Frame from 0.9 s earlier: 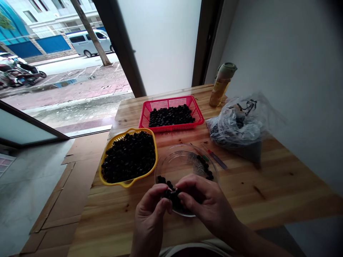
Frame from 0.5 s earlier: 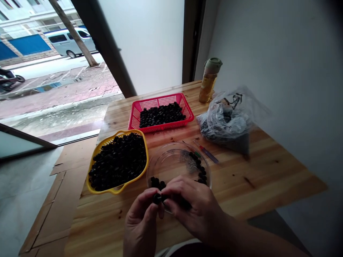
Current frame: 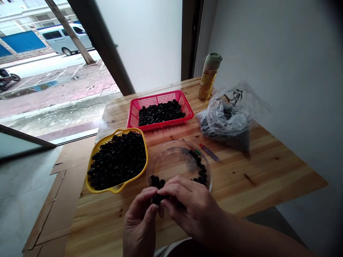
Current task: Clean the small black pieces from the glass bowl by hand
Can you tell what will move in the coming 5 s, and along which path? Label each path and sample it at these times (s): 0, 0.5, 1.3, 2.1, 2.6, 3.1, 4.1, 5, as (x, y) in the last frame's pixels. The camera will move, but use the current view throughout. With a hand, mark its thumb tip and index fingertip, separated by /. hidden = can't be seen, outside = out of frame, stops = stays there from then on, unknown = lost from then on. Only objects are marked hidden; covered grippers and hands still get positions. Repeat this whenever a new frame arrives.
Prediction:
small black piece: (157, 198) (160, 199) (161, 204) (165, 208) (167, 211) (166, 209) (167, 216) (168, 210)
left hand: (156, 203)/(153, 195) (160, 204)/(158, 197) (160, 206)/(159, 200) (164, 211)/(166, 204) (166, 216)/(166, 209) (165, 215)/(166, 205) (165, 216)/(166, 212) (166, 214)/(167, 204)
right hand: (164, 200)/(157, 196) (164, 203)/(158, 200) (163, 209)/(165, 202) (167, 216)/(165, 198) (170, 219)/(163, 212) (167, 212)/(163, 213) (170, 220)/(161, 215) (170, 210)/(159, 218)

